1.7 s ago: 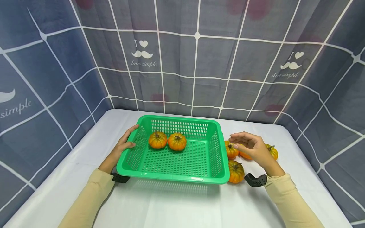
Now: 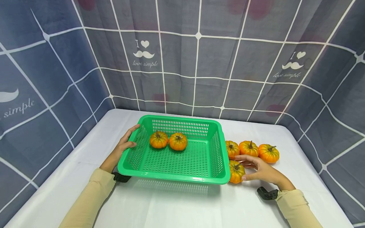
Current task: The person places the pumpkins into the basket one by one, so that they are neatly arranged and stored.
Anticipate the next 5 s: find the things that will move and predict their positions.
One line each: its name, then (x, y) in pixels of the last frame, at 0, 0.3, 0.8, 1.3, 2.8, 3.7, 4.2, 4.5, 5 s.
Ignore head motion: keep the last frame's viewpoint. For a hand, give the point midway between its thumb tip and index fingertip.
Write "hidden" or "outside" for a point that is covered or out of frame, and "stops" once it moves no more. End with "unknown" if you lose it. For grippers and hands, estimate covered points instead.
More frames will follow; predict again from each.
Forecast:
small orange pumpkin: (236, 172) (236, 172) (237, 172) (239, 172) (243, 157) (230, 148) (225, 145) (220, 143) (215, 140)
right hand: (238, 169) (237, 172) (237, 173) (240, 172) (245, 158) (233, 148) (227, 145) (223, 142) (217, 139)

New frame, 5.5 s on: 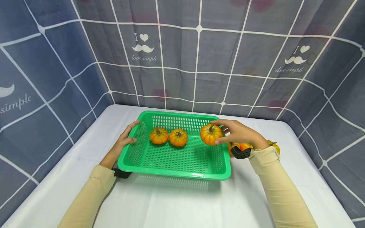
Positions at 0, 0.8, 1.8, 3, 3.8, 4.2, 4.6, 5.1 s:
small orange pumpkin: (212, 135) (201, 134) (196, 135) (193, 138) stops
right hand: (212, 133) (202, 133) (195, 134) (194, 137) (195, 132) (197, 131) (201, 132) (209, 132)

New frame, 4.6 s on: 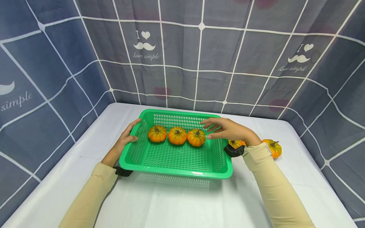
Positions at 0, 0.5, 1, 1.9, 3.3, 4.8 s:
right hand: (203, 131) (211, 131) (218, 130) (234, 132) (277, 128) (277, 147)

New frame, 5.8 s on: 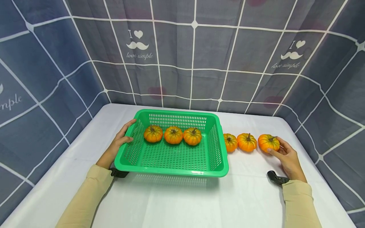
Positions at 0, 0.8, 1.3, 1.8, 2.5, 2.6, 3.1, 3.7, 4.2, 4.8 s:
small orange pumpkin: (269, 144) (269, 135) (263, 133) (256, 132) (243, 135) (240, 136) (229, 136) (214, 136) (203, 137) (189, 141)
right hand: (273, 143) (274, 135) (269, 133) (261, 132) (247, 135) (244, 136) (232, 137) (216, 136) (204, 136) (190, 139)

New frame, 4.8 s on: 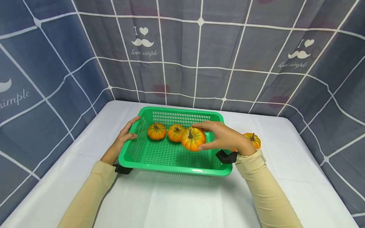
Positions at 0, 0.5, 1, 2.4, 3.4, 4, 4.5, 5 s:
small orange pumpkin: (193, 139) (182, 141) (173, 141) (157, 150) (151, 147) stops
right hand: (194, 138) (183, 140) (173, 139) (157, 148) (151, 145) (154, 140) (159, 132) (165, 126)

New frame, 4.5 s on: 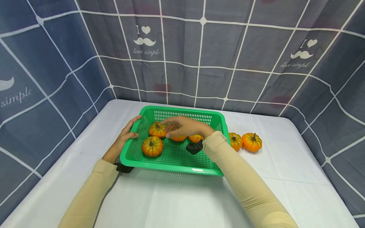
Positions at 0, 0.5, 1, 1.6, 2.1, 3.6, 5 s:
right hand: (161, 131) (167, 125) (176, 121) (191, 118) (204, 119) (249, 121) (260, 135)

